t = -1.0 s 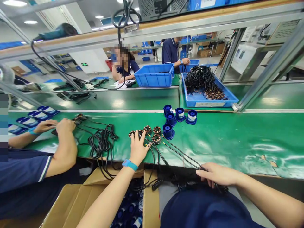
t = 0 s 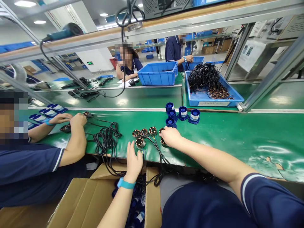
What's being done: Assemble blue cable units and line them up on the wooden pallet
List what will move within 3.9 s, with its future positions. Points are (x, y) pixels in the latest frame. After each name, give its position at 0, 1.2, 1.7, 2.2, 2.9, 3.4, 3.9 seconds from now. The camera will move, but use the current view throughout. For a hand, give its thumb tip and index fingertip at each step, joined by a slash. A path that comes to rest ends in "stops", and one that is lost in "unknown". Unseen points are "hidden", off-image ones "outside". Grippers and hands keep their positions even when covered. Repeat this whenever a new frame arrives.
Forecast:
copper-wound stator with black cable: (162, 132) outside hidden hidden outside outside (277, 109)
copper-wound stator with black cable: (164, 142) (176, 141) (170, 138) (166, 133) stops
blue plastic housing: (194, 117) (194, 117) (194, 117) (194, 117) (194, 117) (194, 117) (205, 117)
left hand: (139, 151)/(134, 141) (178, 146)/(174, 138) (175, 142)/(172, 135) (185, 137)/(181, 131) (208, 136)/(208, 132) (252, 128)/(238, 120) (205, 118)/(203, 110)
right hand: (159, 134)/(163, 135) outside/(303, 147) unknown

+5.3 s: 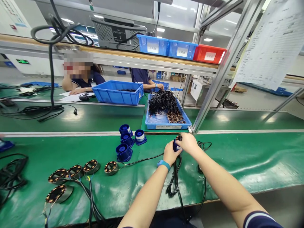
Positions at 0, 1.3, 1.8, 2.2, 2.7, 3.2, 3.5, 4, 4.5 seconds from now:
copper-wound stator with black cable: (179, 138) (177, 145) (180, 141) (186, 141) (196, 142) stops
copper-wound stator with black cable: (112, 167) (112, 167) (112, 167) (112, 167) (113, 168) (143, 152) (151, 147) (144, 151) (143, 155)
blue plastic housing: (177, 145) (177, 148) (181, 140) (186, 142) (194, 144) stops
blue plastic housing: (123, 153) (123, 153) (123, 153) (123, 153) (123, 153) (124, 148) (146, 157) stops
left hand: (180, 150)/(176, 142) (177, 153)/(174, 142) (187, 151)/(184, 148) unknown
right hand: (178, 141)/(181, 140) (175, 150)/(177, 141) (176, 145)/(183, 143) unknown

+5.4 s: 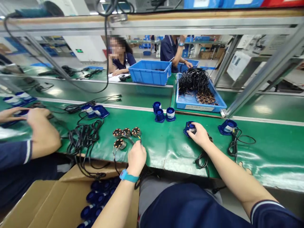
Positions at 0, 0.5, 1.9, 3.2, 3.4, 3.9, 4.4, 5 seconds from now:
copper-wound stator with black cable: (191, 127) (204, 124) (212, 113) (208, 121) stops
copper-wound stator with black cable: (136, 132) (177, 144) (180, 143) (174, 132) (175, 131) (175, 132) (196, 116) (185, 131)
blue plastic housing: (190, 129) (201, 127) (208, 116) (205, 123) stops
blue plastic housing: (171, 115) (171, 115) (171, 115) (174, 134) (175, 134) (175, 135) (191, 114) (183, 132)
left hand: (141, 145)/(140, 142) (187, 149)/(190, 146) (234, 172)/(236, 154) (178, 138)/(174, 129) (177, 138)/(173, 128) (172, 179)/(169, 174) (154, 190)/(150, 198) (136, 195)/(132, 207)
right hand: (187, 131)/(190, 124) (199, 126)/(205, 122) (205, 118)/(211, 111) (173, 134)/(173, 130) (176, 134)/(176, 128) (170, 138)/(173, 130) (185, 125)/(195, 111) (179, 135)/(184, 127)

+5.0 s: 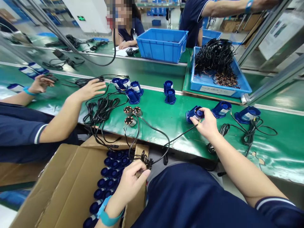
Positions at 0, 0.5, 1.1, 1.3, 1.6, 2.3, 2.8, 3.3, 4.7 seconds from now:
copper-wound stator with black cable: (199, 113) (191, 117) (194, 117) (195, 116) (208, 112) (222, 116) stops
copper-wound stator with black cable: (137, 111) (137, 111) (137, 111) (137, 111) (137, 111) (137, 111) (140, 111) hidden (179, 114)
blue plastic housing: (195, 115) (189, 120) (192, 120) (193, 118) (206, 114) (220, 117) stops
blue plastic housing: (170, 96) (170, 96) (170, 96) (170, 96) (170, 96) (170, 96) (170, 96) (170, 96) (179, 117)
left hand: (148, 166)/(144, 175) (165, 150)/(166, 149) (157, 142)/(160, 138) (151, 114)/(152, 112) (163, 110)/(161, 114) (218, 126)/(216, 124) (203, 169)/(204, 149) (175, 105)/(175, 108) (183, 122)/(180, 111)
right hand: (192, 117)/(198, 110) (187, 122)/(190, 115) (189, 123)/(193, 115) (190, 121)/(194, 114) (202, 117)/(207, 111) (231, 119)/(226, 111) (150, 119)/(146, 112) (165, 119)/(164, 116) (179, 119)/(179, 113)

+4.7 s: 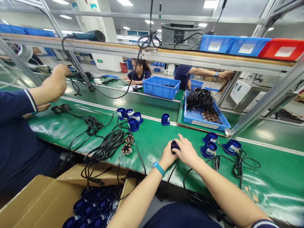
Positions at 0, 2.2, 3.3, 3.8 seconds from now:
copper-wound stator with black cable: (175, 145) (192, 148) stops
copper-wound stator with black cable: (127, 149) (164, 140) (179, 139) (163, 147)
blue plastic housing: (174, 148) (190, 151) stops
blue plastic housing: (165, 120) (165, 120) (160, 145) (162, 149)
left hand: (178, 153)/(175, 142) (162, 176)/(161, 177) (165, 146)/(157, 134) (166, 152)/(160, 140)
right hand: (174, 149)/(174, 144) (163, 144)/(163, 142) (174, 142)/(181, 134) (163, 152)/(162, 147)

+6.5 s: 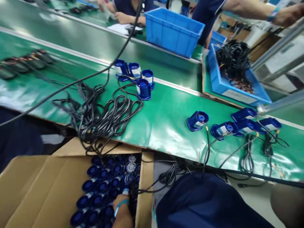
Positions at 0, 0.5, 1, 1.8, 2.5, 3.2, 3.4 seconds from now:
copper-wound stator with black cable: hidden hidden (228, 134) (177, 127) (183, 125) (179, 117) (175, 126)
blue plastic housing: hidden hidden hidden (178, 132) (184, 132) (182, 122) (179, 130)

